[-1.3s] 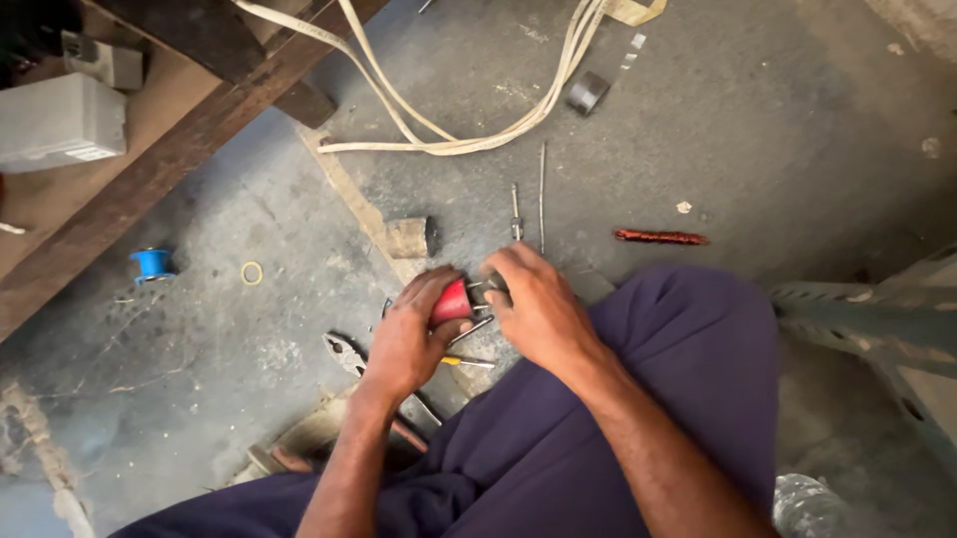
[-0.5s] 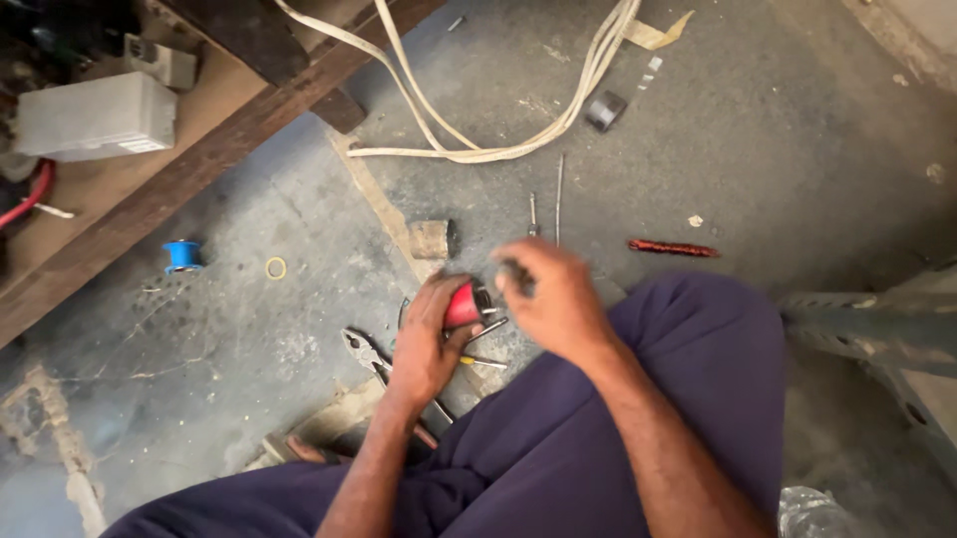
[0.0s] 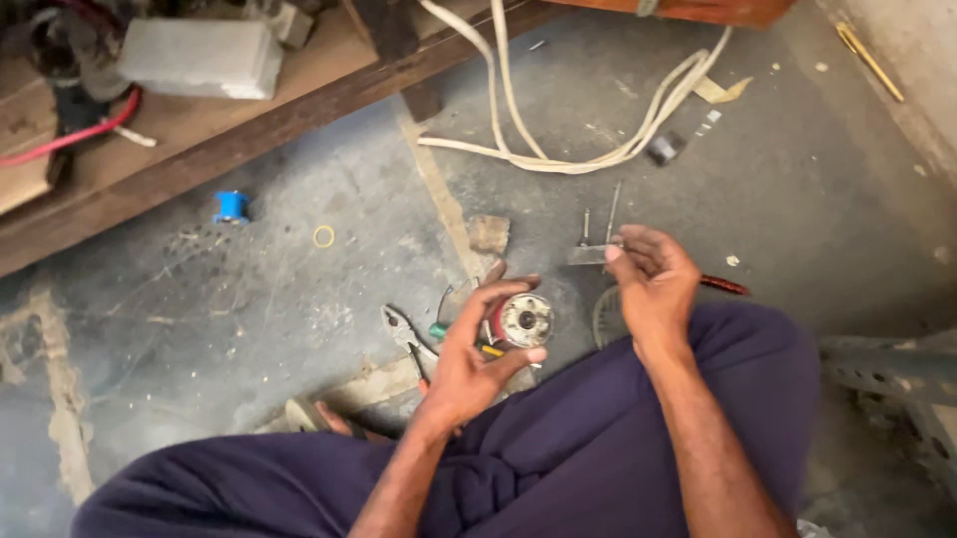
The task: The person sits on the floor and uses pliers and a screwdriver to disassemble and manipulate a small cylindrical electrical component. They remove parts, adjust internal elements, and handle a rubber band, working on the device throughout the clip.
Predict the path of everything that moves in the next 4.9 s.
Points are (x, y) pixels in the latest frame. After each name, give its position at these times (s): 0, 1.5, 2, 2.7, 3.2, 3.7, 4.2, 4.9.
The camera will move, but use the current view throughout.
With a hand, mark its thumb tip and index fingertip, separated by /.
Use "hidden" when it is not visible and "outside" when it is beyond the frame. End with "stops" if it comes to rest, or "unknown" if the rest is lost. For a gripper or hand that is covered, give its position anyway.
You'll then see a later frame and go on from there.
red cylindrical electrical component: (519, 320) (526, 289) (529, 291) (532, 290) (534, 290) (540, 298) (539, 294) (531, 290)
flat grey metal blade: (595, 254) (551, 264) (529, 282) (532, 278) (547, 278) (555, 278) (556, 275) (543, 273)
left hand: (541, 354)/(524, 291) (538, 314)/(511, 268) (542, 314)/(504, 271) (541, 315)/(509, 269) (537, 314)/(514, 265) (525, 320)/(519, 267) (529, 319)/(516, 264) (536, 316)/(509, 255)
right hand: (613, 251)/(625, 229) (567, 271)/(576, 255) (542, 290)/(550, 266) (545, 280)/(554, 261) (567, 261)/(571, 252) (578, 257)/(580, 253) (581, 255)/(583, 254) (563, 270)/(570, 256)

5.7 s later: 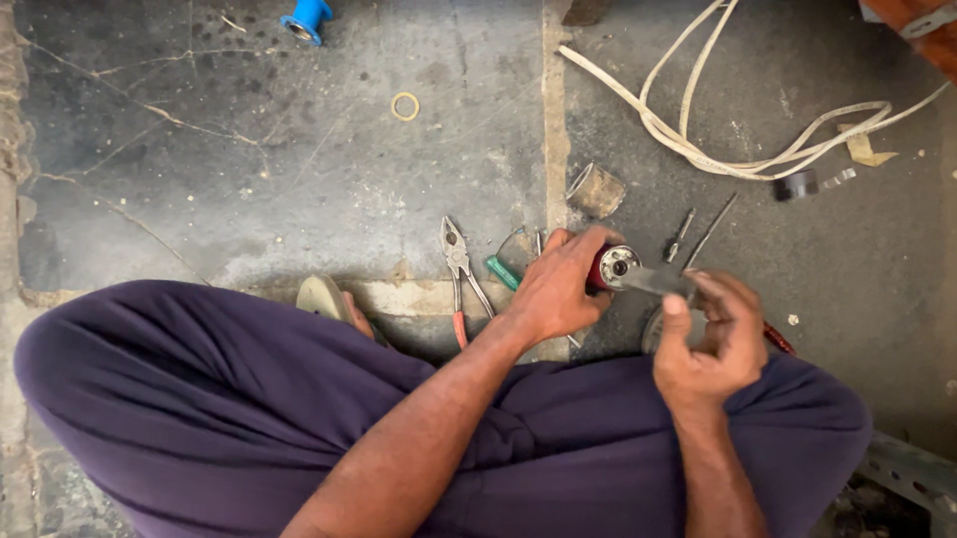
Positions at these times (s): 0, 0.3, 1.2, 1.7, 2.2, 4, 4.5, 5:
flat grey metal blade: (656, 282) (636, 281) (619, 278) (632, 305) (561, 195) hidden hidden (342, 271)
left hand: (603, 298)/(617, 240) (602, 297)/(617, 242) (602, 296)/(618, 237) (611, 296)/(639, 257) (598, 228)/(591, 190) unknown
right hand: (673, 291)/(702, 273) (635, 293)/(662, 275) (617, 296)/(636, 285) (620, 299)/(636, 282) (594, 312)/(615, 319) unknown

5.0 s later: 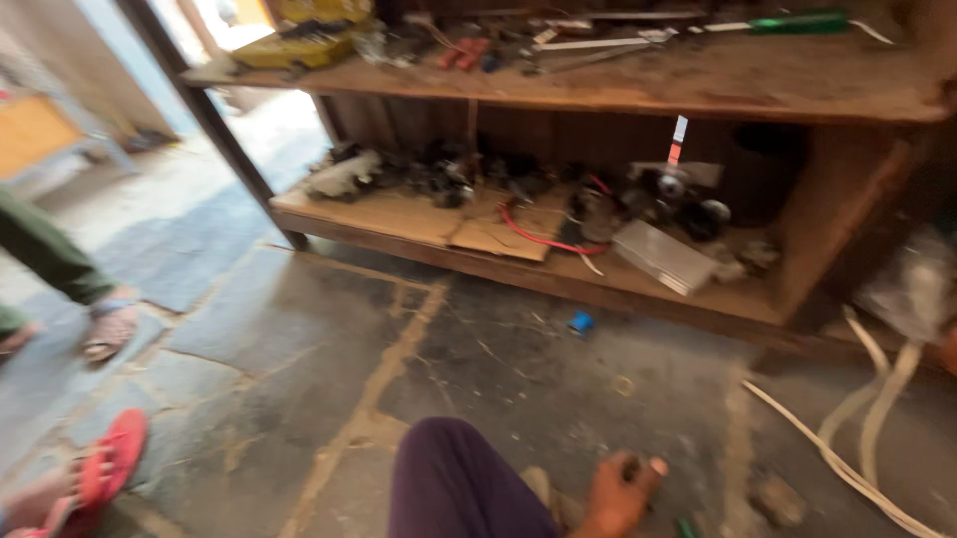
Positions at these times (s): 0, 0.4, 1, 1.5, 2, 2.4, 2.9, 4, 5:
flat grey metal blade: (631, 469) (664, 448) (660, 430) (670, 429) (725, 503) stops
pliers with one red handle: hidden outside outside outside outside outside (765, 537) outside outside
small yellowish rubber ring: (624, 386) (624, 386) (624, 386) (624, 386) (624, 386) (665, 410) (727, 446) (812, 493) (813, 499)
left hand: (659, 459)/(645, 477) (638, 409)/(649, 426) (644, 415)/(656, 427) (634, 420)/(658, 436) outside/(669, 517) (677, 407)/(697, 388) (713, 446)/(714, 440) (777, 511)/(781, 508) (780, 514)/(790, 514)
right hand: (735, 528)/(730, 519) outside outside outside outside outside outside outside outside

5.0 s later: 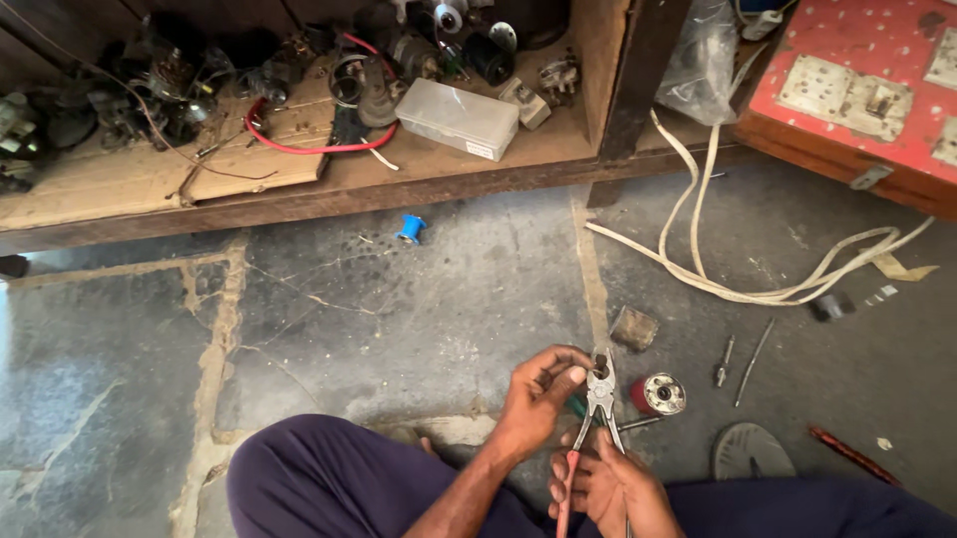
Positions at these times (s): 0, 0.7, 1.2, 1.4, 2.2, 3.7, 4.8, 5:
right hand: (610, 434)/(570, 447) (601, 442)/(561, 434) (607, 437)/(567, 440) (601, 446)/(562, 458) (618, 436)/(578, 454) (615, 431)/(580, 430) (613, 432)/(584, 445) (609, 434)/(585, 454)

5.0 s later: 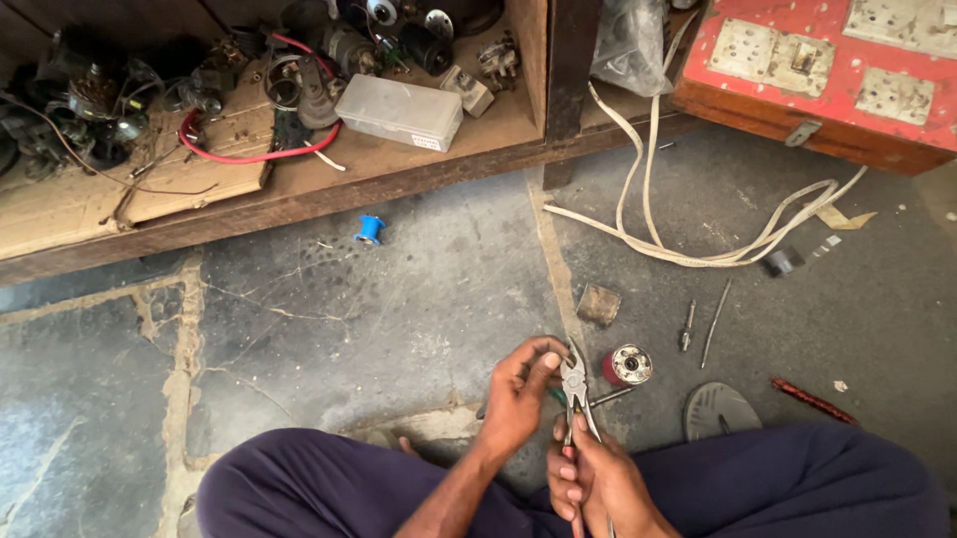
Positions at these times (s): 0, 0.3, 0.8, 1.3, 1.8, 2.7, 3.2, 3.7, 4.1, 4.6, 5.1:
pliers with one red handle: (574, 380) (574, 369) (567, 379) (578, 372) (580, 369) (597, 368) (573, 375) (586, 380) (593, 402) (581, 369) (578, 366)
small yellowish rubber ring: (565, 356) (563, 348) (563, 353) (572, 354) (575, 354) (583, 361) (558, 343) (529, 331) (544, 342) stops
left hand: (557, 357)/(566, 352) (551, 351)/(555, 343) (552, 348)/(556, 343) (559, 357)/(565, 350) (558, 358)/(565, 353) (572, 366)/(573, 356) (547, 348)/(547, 343) (535, 346)/(528, 323) (541, 337)/(541, 319) (533, 339)/(535, 319) (532, 338)/(532, 319)
right hand: (584, 414)/(562, 436) (580, 410)/(552, 424) (574, 422)/(550, 399) (584, 415)/(553, 401) (586, 416)/(554, 394) (596, 410)/(577, 419) (574, 425)/(551, 416) (586, 420)/(570, 412) (603, 420)/(575, 396) (568, 426)/(567, 378) (580, 411)/(559, 377)

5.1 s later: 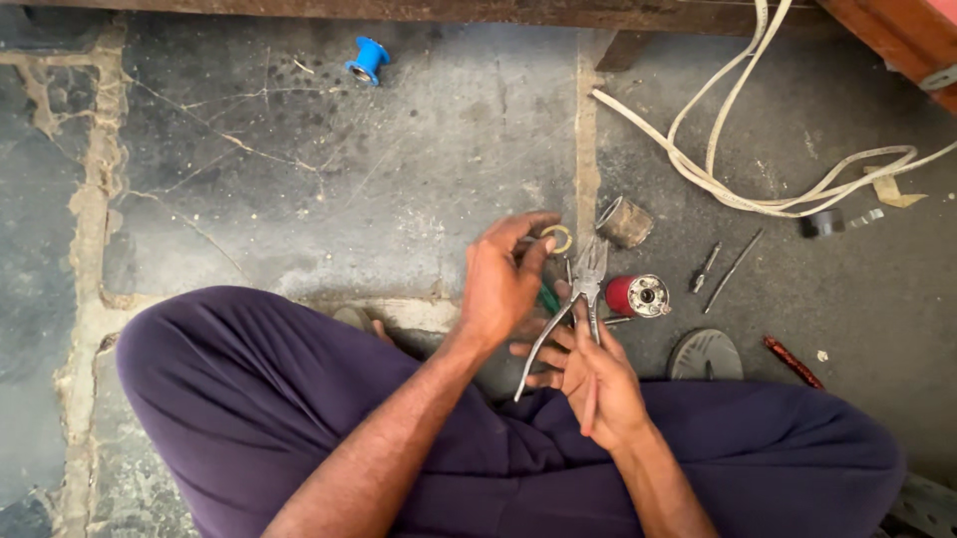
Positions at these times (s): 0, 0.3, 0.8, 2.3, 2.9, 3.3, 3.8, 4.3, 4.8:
small yellowish rubber ring: (556, 239) (566, 240) (583, 265) (588, 271) (581, 247) (582, 258) (584, 254) (578, 254) (592, 250)
left hand: (549, 238)/(553, 217) (559, 240)/(562, 227) (572, 264)/(577, 253) (572, 269)/(586, 258) (570, 248)/(574, 240) (571, 256)/(580, 248) (554, 260)/(578, 249) (550, 258)/(575, 244) (557, 267)/(590, 250)
right hand: (583, 327)/(560, 287) (583, 335)/(546, 301) (588, 327)/(561, 299) (591, 336)/(572, 304) (557, 347)/(556, 302) (579, 333)/(567, 294) (579, 335)/(565, 302) (577, 335)/(561, 321) (567, 334)/(556, 349)

